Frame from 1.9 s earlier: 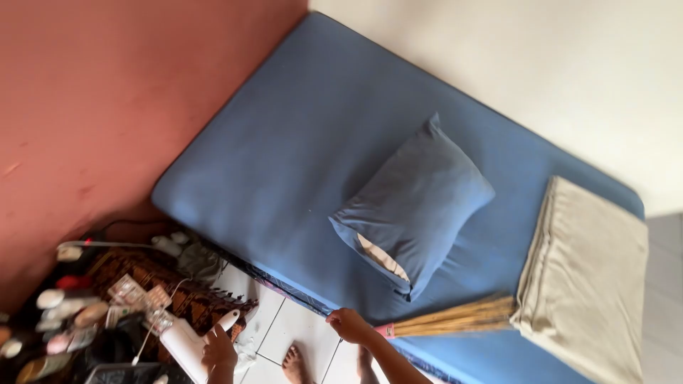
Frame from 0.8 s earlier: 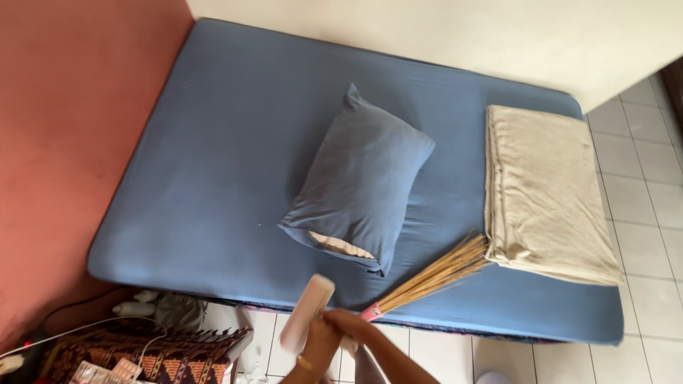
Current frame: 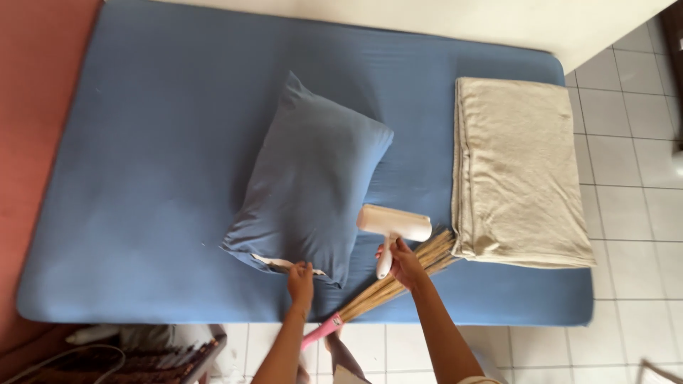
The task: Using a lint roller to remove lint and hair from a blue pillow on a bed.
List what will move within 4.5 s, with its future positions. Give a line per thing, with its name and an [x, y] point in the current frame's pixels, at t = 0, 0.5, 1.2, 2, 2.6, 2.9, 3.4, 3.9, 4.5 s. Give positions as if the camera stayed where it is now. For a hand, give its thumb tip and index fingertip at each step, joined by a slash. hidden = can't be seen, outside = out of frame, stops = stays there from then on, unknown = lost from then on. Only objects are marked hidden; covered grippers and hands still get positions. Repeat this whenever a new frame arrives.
white lint roller: [394, 224] [383, 238] [319, 231] [237, 263] [312, 227] [235, 266] [331, 214] [266, 235] [278, 257]
blue pillow: [309, 183] [310, 184] [263, 190] [263, 197] [263, 199] [263, 195] [259, 202] [256, 193] [260, 197]
left hand: [310, 261]/[303, 262] [302, 243]/[295, 250] [203, 231]/[198, 228] [195, 270]/[201, 268] [212, 271]/[221, 274] [198, 277]/[208, 281] [210, 271]/[219, 279] [200, 268]/[209, 275] [215, 269]/[223, 273]
right hand: [389, 244]/[389, 234] [374, 254]/[383, 252] [325, 249]/[331, 241] [253, 263]/[258, 254] [323, 230]/[328, 225] [251, 268]/[257, 256] [332, 227]/[347, 223] [275, 241]/[286, 232] [283, 265]/[292, 274]

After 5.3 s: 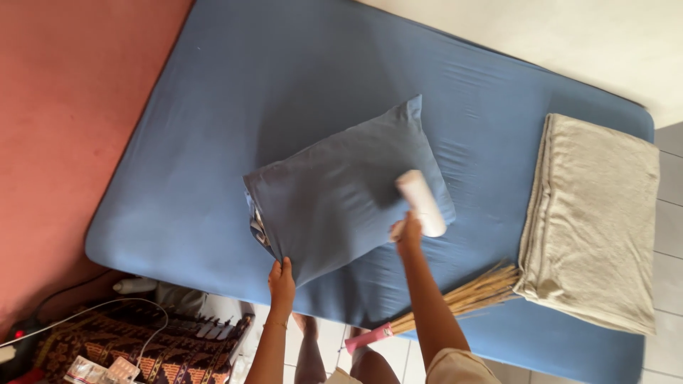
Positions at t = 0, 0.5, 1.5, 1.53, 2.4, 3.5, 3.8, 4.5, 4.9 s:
white lint roller: [420, 204] [381, 215] [353, 195] [359, 191] [329, 204] [285, 242] [322, 213] [402, 164] [323, 207]
blue pillow: [348, 194] [346, 198] [346, 194] [346, 193] [343, 196] [345, 201] [344, 204] [342, 207] [349, 209]
left hand: [284, 260]/[287, 260] [287, 266]/[289, 283] [277, 235]/[278, 239] [276, 240]/[279, 240] [264, 213]/[268, 223] [265, 245]/[275, 253] [256, 249]/[262, 257] [269, 244]/[277, 251] [263, 252]/[270, 259]
right hand: [407, 214]/[401, 220] [371, 220]/[358, 229] [340, 202]/[334, 209] [347, 197]/[345, 202] [353, 214]/[351, 208] [298, 243]/[310, 226] [331, 216]/[343, 209] [405, 173]/[416, 192] [334, 220]/[345, 221]

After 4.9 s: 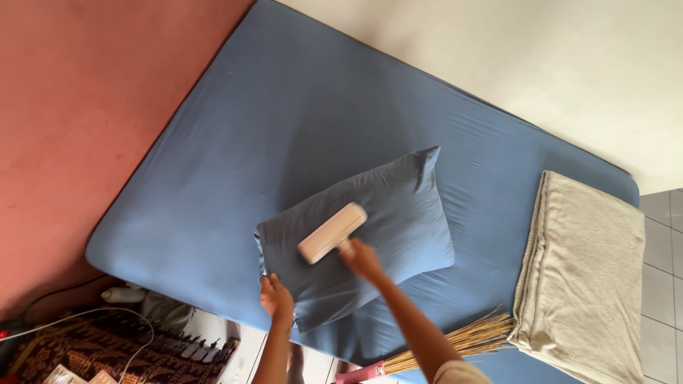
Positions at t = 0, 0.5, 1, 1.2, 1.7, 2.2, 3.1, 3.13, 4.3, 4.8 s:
white lint roller: [333, 234] [348, 219] [439, 195] [432, 188] [421, 199] [362, 227] [386, 232] [390, 232] [477, 185] [404, 213]
blue pillow: [359, 239] [357, 236] [347, 249] [344, 242] [351, 241] [352, 238] [354, 229] [354, 230] [360, 243] [358, 250]
left hand: [270, 273]/[276, 281] [280, 271]/[285, 277] [257, 284]/[264, 296] [270, 265]/[272, 276] [282, 271]/[275, 284] [290, 260]/[283, 268] [354, 257]/[338, 220] [353, 259]/[340, 222] [347, 283]/[343, 255] [329, 260]/[326, 267]
right hand: [343, 248]/[353, 250] [353, 236]/[358, 246] [431, 205]/[436, 216] [427, 206]/[429, 211] [421, 211]/[427, 217] [377, 238]/[386, 242] [393, 247]/[403, 249] [398, 247]/[407, 248] [471, 199]/[473, 215] [410, 229]/[420, 230]

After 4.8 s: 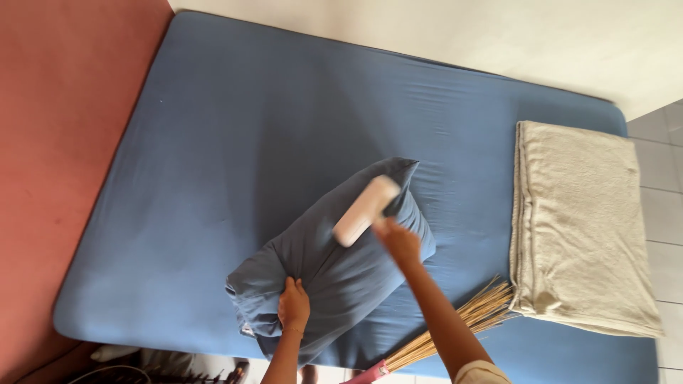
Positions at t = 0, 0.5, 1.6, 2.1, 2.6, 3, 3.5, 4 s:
white lint roller: [367, 211] [331, 239] [356, 258] [458, 226] [342, 268] [431, 224] [424, 247] [387, 258]
blue pillow: [329, 261] [329, 262] [335, 277] [341, 278] [330, 286] [326, 283] [321, 263] [315, 254]
left hand: [299, 279]/[298, 287] [296, 285]/[299, 294] [311, 304]/[311, 320] [304, 305]/[305, 320] [291, 319]/[291, 331] [271, 308]/[274, 320] [267, 268]/[264, 276] [384, 168]/[364, 145]
right hand: [376, 227]/[388, 226] [345, 248]/[361, 246] [373, 266]/[372, 253] [462, 236]/[468, 236] [360, 274]/[358, 260] [443, 233]/[444, 231] [427, 260]/[425, 269] [391, 271]/[391, 270]

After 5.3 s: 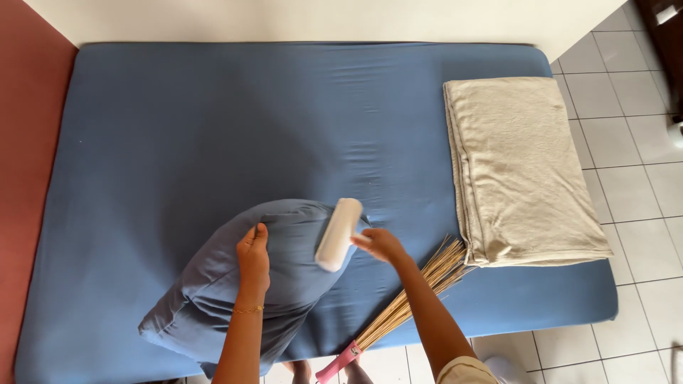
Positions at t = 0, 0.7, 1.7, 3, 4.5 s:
white lint roller: [339, 235] [311, 247] [350, 262] [302, 266] [286, 268]
blue pillow: [252, 286] [256, 293] [245, 299] [247, 310] [234, 317]
left hand: [259, 232]/[266, 229] [258, 237]/[263, 231] [260, 240]/[269, 232] [269, 262]/[282, 272] [255, 252]/[267, 245]
right hand: [354, 243]/[363, 249] [328, 256]/[334, 254] [358, 268]/[369, 269] [318, 273]/[335, 279] [303, 275]/[315, 276]

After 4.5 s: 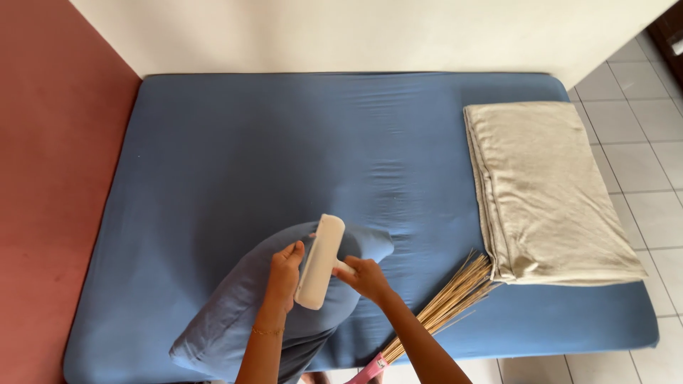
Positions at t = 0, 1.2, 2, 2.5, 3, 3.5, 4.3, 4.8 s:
white lint roller: [320, 262] [340, 271] [336, 258] [353, 263] [331, 296] [402, 266] [284, 323] [315, 229]
blue pillow: [275, 303] [273, 309] [268, 308] [270, 314] [275, 309] [270, 286] [261, 247] [227, 264]
left hand: [301, 237]/[310, 234] [291, 258]/[290, 260] [296, 260]/[302, 262] [290, 261]/[292, 259] [292, 261]/[301, 261] [242, 227]/[228, 211] [236, 331]/[242, 335] [139, 327]/[140, 330]
right hand: [336, 269]/[347, 271] [356, 280]/[365, 278] [352, 268]/[362, 264] [367, 268]/[380, 268] [345, 298]/[359, 295] [403, 276]/[407, 287] [302, 325]/[318, 313] [324, 236]/[339, 233]

